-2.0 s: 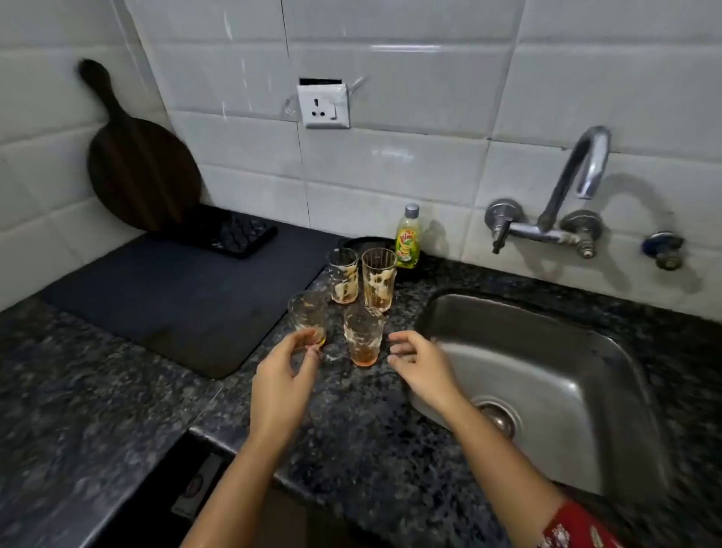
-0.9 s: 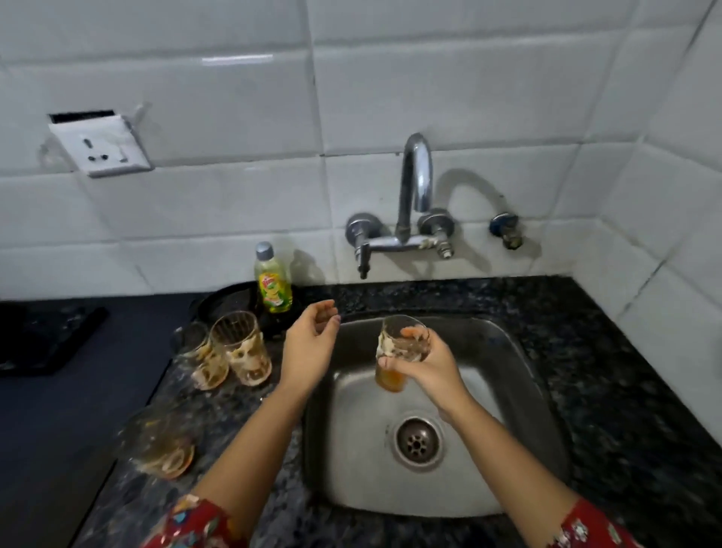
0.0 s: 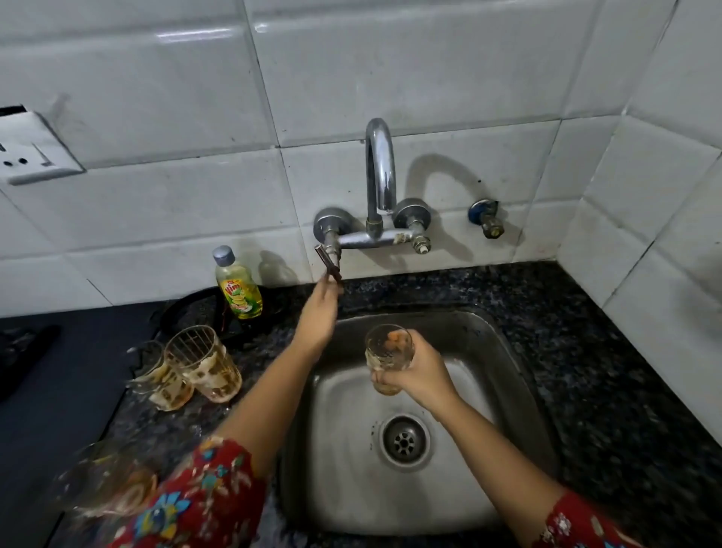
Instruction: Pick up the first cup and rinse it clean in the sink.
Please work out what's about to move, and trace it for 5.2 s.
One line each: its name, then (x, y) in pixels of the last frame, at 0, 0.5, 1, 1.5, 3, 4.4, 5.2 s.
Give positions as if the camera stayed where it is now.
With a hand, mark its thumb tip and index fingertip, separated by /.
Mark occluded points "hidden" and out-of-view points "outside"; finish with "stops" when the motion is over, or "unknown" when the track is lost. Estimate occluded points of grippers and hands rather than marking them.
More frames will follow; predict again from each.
small patterned drinking glass: (388, 357) (378, 364) (382, 371) (384, 384) (386, 372) stops
left hand: (336, 278)/(336, 276) (384, 401)/(387, 361) (387, 394)/(384, 371) (394, 411)/(398, 369) (398, 399)/(403, 368) (398, 399)/(405, 367) (397, 405)/(401, 374)
right hand: (370, 380)/(386, 342) (386, 396)/(388, 336) (386, 394)/(379, 389) (398, 390)/(399, 392) (402, 382)/(398, 383) (408, 383)/(404, 386) (401, 388)/(390, 396)

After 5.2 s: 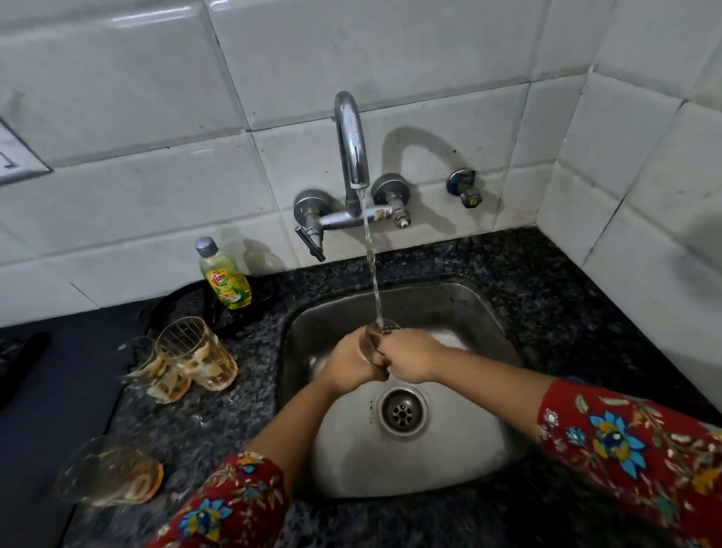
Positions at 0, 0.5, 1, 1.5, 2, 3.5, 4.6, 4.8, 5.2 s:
small patterned drinking glass: (376, 343) (353, 373) (375, 350) (373, 320) (368, 331) (371, 308) (384, 318) (394, 318) (394, 335)
left hand: (389, 375)/(391, 346) (326, 381)/(329, 359) (392, 374)/(395, 352) (391, 334)/(386, 318) (395, 341)/(394, 322) (350, 278)/(388, 295) (383, 284)/(396, 301) (408, 296)/(403, 304) (407, 332)/(406, 303)
right hand: (392, 359)/(383, 368) (393, 381)/(371, 384) (386, 331)/(392, 342) (370, 301)/(374, 312) (366, 292)/(371, 307) (389, 294)/(366, 287) (375, 339)/(375, 342) (380, 348)/(381, 345) (388, 372)/(379, 357)

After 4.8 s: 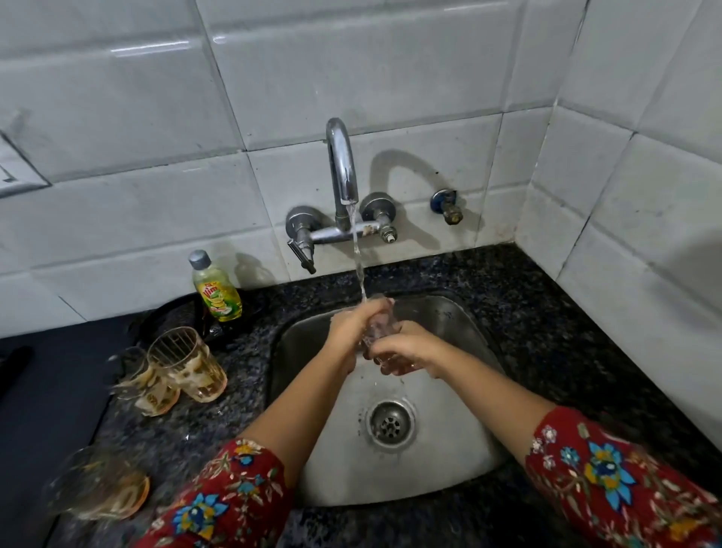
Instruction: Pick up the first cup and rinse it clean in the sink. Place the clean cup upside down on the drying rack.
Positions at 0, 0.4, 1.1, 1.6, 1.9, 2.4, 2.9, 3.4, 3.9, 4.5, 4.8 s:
small patterned drinking glass: (381, 328) (382, 344) (358, 332) (353, 352) (362, 334) (368, 335) (370, 326) (382, 339) (393, 323) (308, 320) (64, 319)
left hand: (394, 306)/(390, 315) (394, 340)/(393, 314) (373, 362)/(375, 329) (342, 328)/(373, 344) (338, 312)/(374, 322) (333, 290)/(316, 280) (316, 253)/(297, 235) (340, 330)/(332, 313) (360, 361)/(351, 322) (241, 336)/(237, 312) outside
right hand: (368, 357)/(369, 355) (376, 379)/(367, 365) (378, 344)/(363, 346) (365, 347)/(355, 340) (372, 320)/(359, 317) (349, 348)/(361, 318) (348, 355)/(359, 315) (384, 360)/(384, 324) (377, 342)/(387, 297) (310, 308)/(311, 314) (64, 304)/(65, 315)

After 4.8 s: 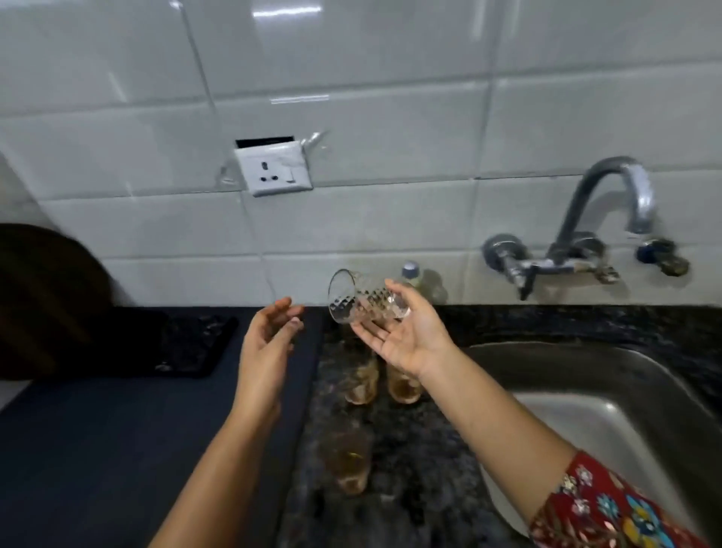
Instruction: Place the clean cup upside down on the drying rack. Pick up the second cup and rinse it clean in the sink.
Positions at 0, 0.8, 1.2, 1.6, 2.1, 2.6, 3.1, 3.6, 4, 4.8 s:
small patterned drinking glass: (367, 299) (179, 296) (168, 309) (166, 312) (173, 319) (173, 319) (173, 319) (173, 319) hidden hidden
small patterned drinking glass: (347, 455) (347, 455) (347, 455) (347, 455) (347, 455) (347, 455) (348, 453) (484, 422) (614, 398) (605, 391)
left hand: (296, 320)/(295, 299) (119, 373)/(120, 364) (125, 375)/(126, 365) (126, 371)/(123, 359) (218, 328)/(216, 309) (361, 412)/(361, 389) (314, 491)/(308, 464) (406, 409)/(407, 390) (552, 288)/(519, 289) (593, 390)/(569, 357)
right hand: (378, 287)/(368, 296) (163, 299)/(192, 278) (155, 318)/(172, 288) (149, 325)/(169, 290) (237, 262)/(228, 256) (434, 381)/(421, 381) (340, 497)/(347, 419) (474, 431)/(486, 397) (602, 406)/(617, 373) (606, 395)/(603, 367)

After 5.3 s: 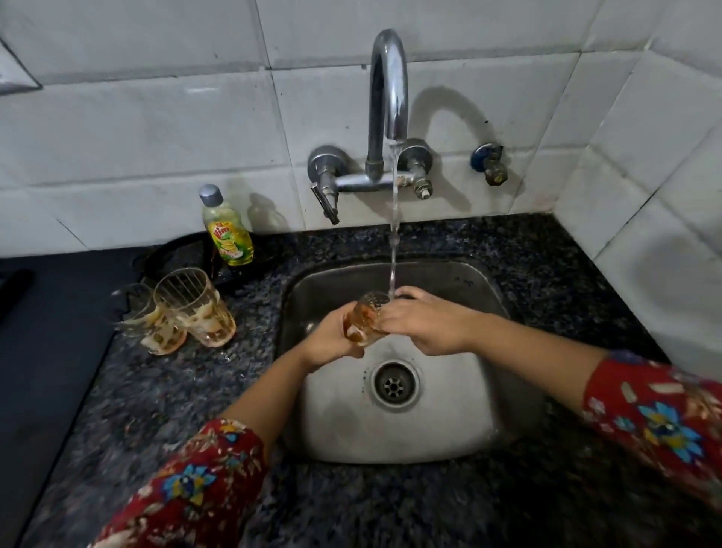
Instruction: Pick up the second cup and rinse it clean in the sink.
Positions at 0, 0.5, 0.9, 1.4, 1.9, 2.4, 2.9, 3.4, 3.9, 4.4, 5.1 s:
small patterned drinking glass: (368, 319) (374, 328) (386, 315) (381, 332) (386, 319) (383, 316) (367, 358) (382, 318) (383, 315) (376, 342) (385, 323)
left hand: (358, 358)/(374, 321) (378, 358)/(383, 320) (389, 340)/(391, 312) (389, 360)/(397, 319) (390, 342)/(393, 317) (392, 344)/(395, 307) (349, 371)/(352, 340) (386, 352)/(398, 310) (393, 338)/(394, 308) (370, 366)/(370, 328) (402, 340)/(405, 318)
right hand: (414, 333)/(373, 333) (402, 330)/(401, 341) (403, 327)/(393, 329) (400, 344)/(394, 334) (392, 339)/(385, 337) (404, 324)/(395, 329) (383, 366)/(364, 350) (408, 326)/(401, 331) (394, 338)/(380, 349) (385, 366)/(365, 354) (395, 298)/(394, 311)

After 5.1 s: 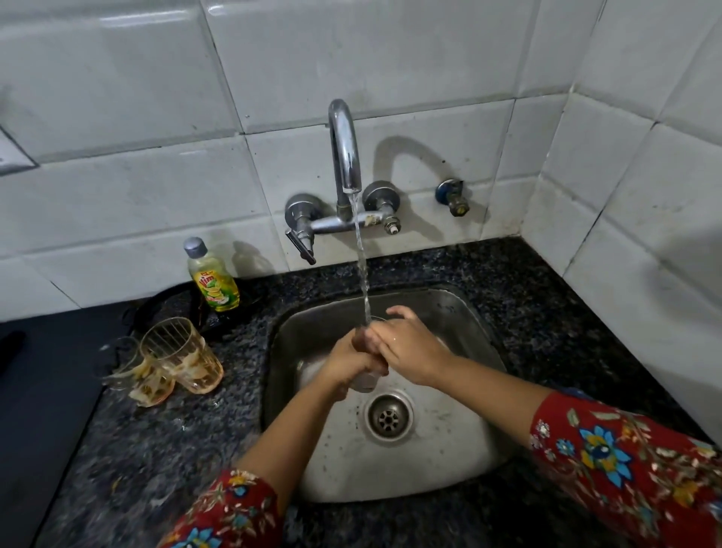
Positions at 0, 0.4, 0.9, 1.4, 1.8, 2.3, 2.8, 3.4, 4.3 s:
small patterned drinking glass: (367, 355) (361, 352) (362, 332) (356, 344) (350, 344) (360, 349) (362, 346) (365, 346) (366, 332)
left hand: (383, 370)/(384, 348) (382, 366)/(383, 348) (380, 346)/(370, 331) (381, 359)/(380, 337) (376, 353)/(376, 333) (384, 363)/(385, 331) (392, 358)/(382, 320) (349, 318)/(376, 317) (368, 299)/(375, 318)
right hand: (371, 330)/(372, 343) (363, 331)/(366, 344) (357, 316)/(362, 325) (361, 316)/(362, 335) (358, 313)/(360, 331) (365, 330)/(358, 331) (367, 315)/(365, 333) (348, 326)/(349, 323) (356, 361)/(352, 359)

